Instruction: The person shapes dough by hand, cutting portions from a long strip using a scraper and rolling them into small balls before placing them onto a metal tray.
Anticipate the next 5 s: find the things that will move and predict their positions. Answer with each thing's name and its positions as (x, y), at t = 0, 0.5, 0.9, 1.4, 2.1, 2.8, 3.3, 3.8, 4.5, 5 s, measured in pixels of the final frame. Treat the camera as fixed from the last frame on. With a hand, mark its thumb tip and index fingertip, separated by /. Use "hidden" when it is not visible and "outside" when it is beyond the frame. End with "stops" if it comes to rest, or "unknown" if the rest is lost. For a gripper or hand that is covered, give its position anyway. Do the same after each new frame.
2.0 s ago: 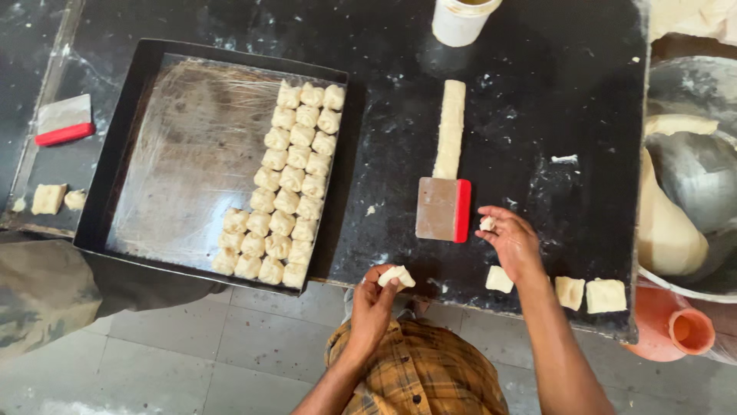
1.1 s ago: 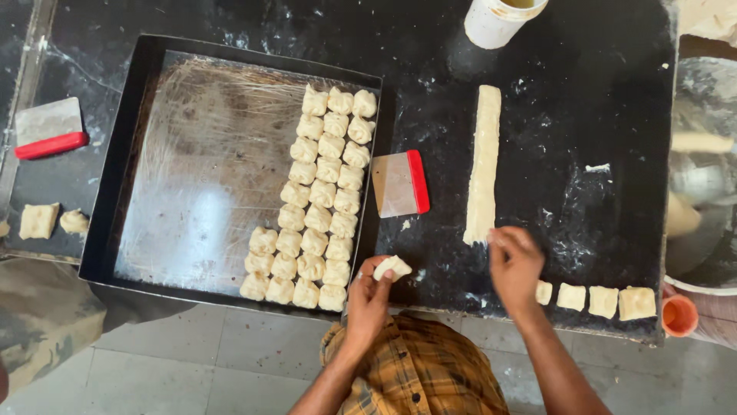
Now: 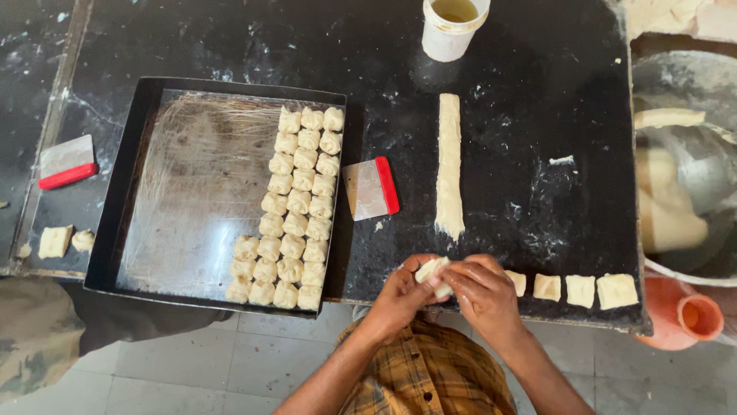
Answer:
small dough piece: (434, 274) (455, 291) (466, 302) (430, 297) (349, 266) (252, 225) stops
small dough piece: (516, 282) (516, 282) (516, 282) (516, 282) (516, 282) (516, 282) (516, 282) (467, 294) (400, 268) (424, 258)
left hand: (436, 277)/(442, 263) (454, 289)/(463, 270) (464, 312)/(475, 292) (427, 300)/(437, 279) (348, 270)/(351, 248) (263, 289)/(271, 279) (420, 265)/(429, 264) (465, 289)/(468, 284) (396, 263)/(401, 260) (415, 258)/(425, 251)
right hand: (452, 283)/(444, 272) (451, 318)/(453, 295) (482, 304)/(468, 272) (432, 314)/(428, 299) (363, 270)/(351, 247) (289, 199)/(284, 171) (528, 281)/(526, 262) (478, 306)/(479, 288) (451, 245)/(451, 240) (436, 270)/(435, 249)

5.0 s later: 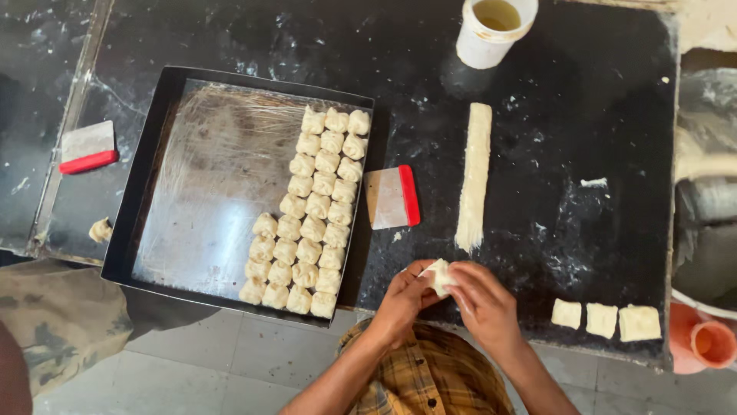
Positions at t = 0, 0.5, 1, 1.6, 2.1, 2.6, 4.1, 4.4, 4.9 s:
small dough piece: (439, 277) (464, 307) (492, 328) (454, 326) (410, 299) (316, 224) (275, 203) stops
small dough piece: (567, 314) (567, 314) (567, 314) (567, 314) (567, 314) hidden (542, 320) (474, 296) (406, 283)
left hand: (429, 275)/(440, 268) (468, 309)/(472, 290) (489, 341)/(502, 318) (451, 322)/(460, 304) (404, 322)/(410, 290) (298, 272)/(297, 250) (550, 320)/(557, 322) (480, 293)/(484, 287) (406, 284)/(408, 271)
right hand: (451, 291)/(452, 270) (469, 306)/(467, 294) (495, 334)/(490, 298) (454, 325)/(446, 317) (406, 300)/(393, 262) (328, 217)/(318, 207) (553, 329)/(563, 310) (520, 296)/(519, 285) (457, 240)/(460, 228)

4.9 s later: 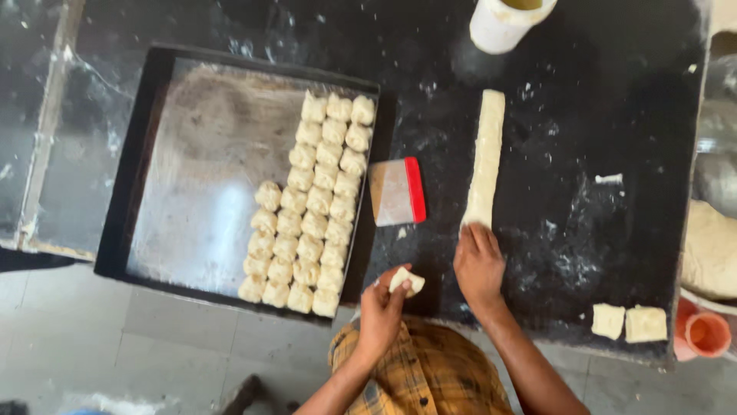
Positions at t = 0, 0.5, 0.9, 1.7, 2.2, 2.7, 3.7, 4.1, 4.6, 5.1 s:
small dough piece: (407, 281) (430, 279) (461, 305) (499, 335) (473, 339) (439, 309) (288, 173) stops
small dough piece: (608, 320) (608, 320) (608, 320) (608, 320) (608, 320) (608, 320) (608, 320) (608, 320) (614, 324) (585, 333)
left hand: (406, 283)/(409, 270) (429, 281)/(435, 266) (464, 309)/(470, 282) (500, 346)/(512, 325) (473, 339)/(484, 315) (432, 319)/(444, 295) (258, 281)/(269, 270) (365, 257)/(376, 249) (516, 300)/(524, 301) (584, 334)/(585, 315)
right hand: (460, 239)/(462, 227) (475, 297)/(474, 267) (483, 317)/(487, 293) (534, 338)/(500, 302) (486, 334)/(476, 326) (439, 313)/(432, 274) (292, 176)/(280, 142) (578, 241)/(582, 222) (611, 332)/(619, 319) (582, 339)/(582, 318)

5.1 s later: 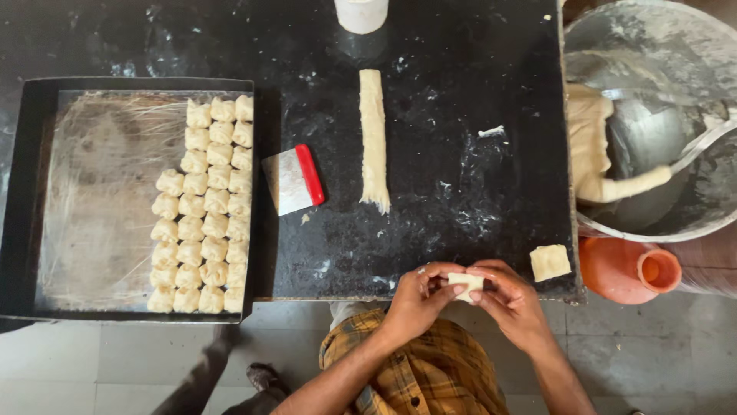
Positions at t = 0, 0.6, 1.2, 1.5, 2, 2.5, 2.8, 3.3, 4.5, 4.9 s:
small dough piece: (465, 286) (408, 284) (355, 265) (346, 257) (381, 264) (365, 277) (354, 287) (333, 280) (204, 149) (179, 155)
left hand: (462, 287)/(465, 269) (403, 285)/(403, 246) (357, 266)/(365, 262) (350, 254)/(356, 247) (377, 269)/(390, 251) (368, 275)/(377, 257) (351, 294)/(373, 272) (332, 293)/(324, 262) (209, 266)/(222, 245) (245, 262)/(259, 248)
right hand: (472, 293)/(470, 273) (424, 283)/(412, 273) (380, 200)/(378, 196) (389, 215)/(387, 214) (390, 278)/(384, 261) (371, 301)/(364, 288) (356, 289)/(360, 273) (350, 273)/(345, 262) (208, 151)/(200, 146) (287, 159)/(283, 142)

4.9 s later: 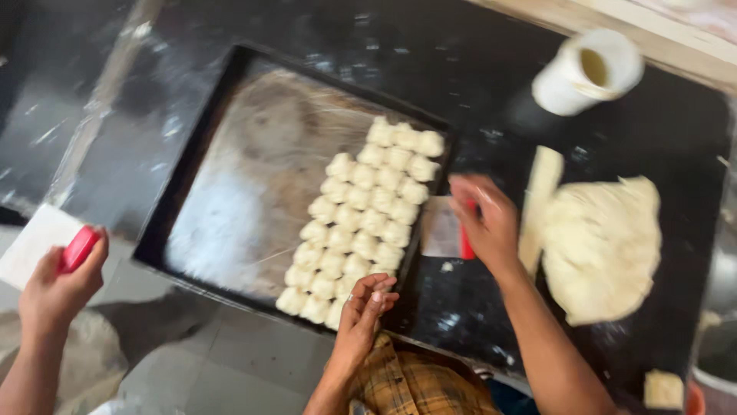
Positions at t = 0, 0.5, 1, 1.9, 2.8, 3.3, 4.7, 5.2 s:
small dough piece: (663, 390) (651, 378) (563, 349) (515, 324) (459, 287) (426, 262) (375, 149) (348, 142)
left hand: (379, 290)/(385, 276) (524, 344)/(532, 338) (560, 348)/(561, 336) (515, 328)/(526, 311) (450, 282)/(452, 265) (439, 265)/(426, 244) (361, 280)/(361, 253) (365, 294)/(376, 281)
right hand: (453, 204)/(456, 186) (649, 380)/(669, 377) (564, 358)/(567, 323) (522, 323)/(507, 293) (461, 307)/(477, 285) (503, 321)/(495, 307) (383, 157)/(371, 139) (515, 145)/(532, 121)

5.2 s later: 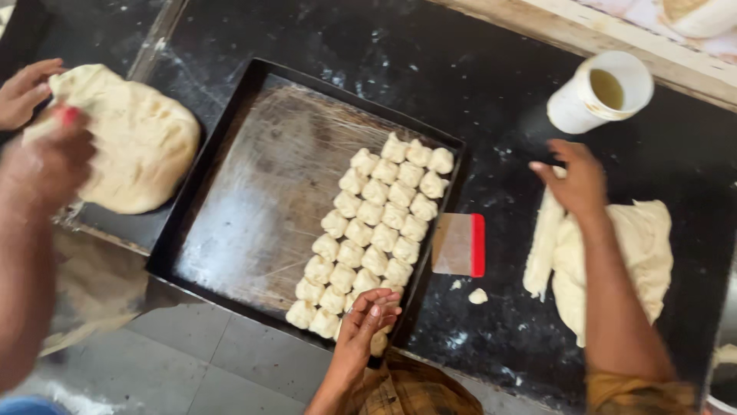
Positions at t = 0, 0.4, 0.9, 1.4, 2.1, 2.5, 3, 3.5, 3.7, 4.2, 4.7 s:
long dough strip: (545, 233) (554, 241) (513, 372) (494, 382) (651, 394) (610, 375) (617, 399) (580, 372) (581, 373) (581, 375) (574, 377)
left hand: (378, 305)/(389, 293) (440, 318)/(450, 308) (453, 331)/(504, 328) (428, 353)/(475, 337) (551, 314)/(587, 331) (515, 345)/(517, 332) (522, 354)/(520, 340) (489, 336)/(491, 324) (482, 333)/(484, 320) (465, 324)/(468, 310) (462, 329)/(464, 315)
right hand: (534, 165)/(551, 143) (546, 212)/(556, 191) (553, 342)/(561, 319) (507, 352)/(516, 336) (623, 414)/(669, 384) (560, 413)/(613, 366) outside/(438, 352) (560, 373)/(619, 358) (514, 375)/(570, 349) (437, 386)/(490, 329) (333, 318)/(359, 258)

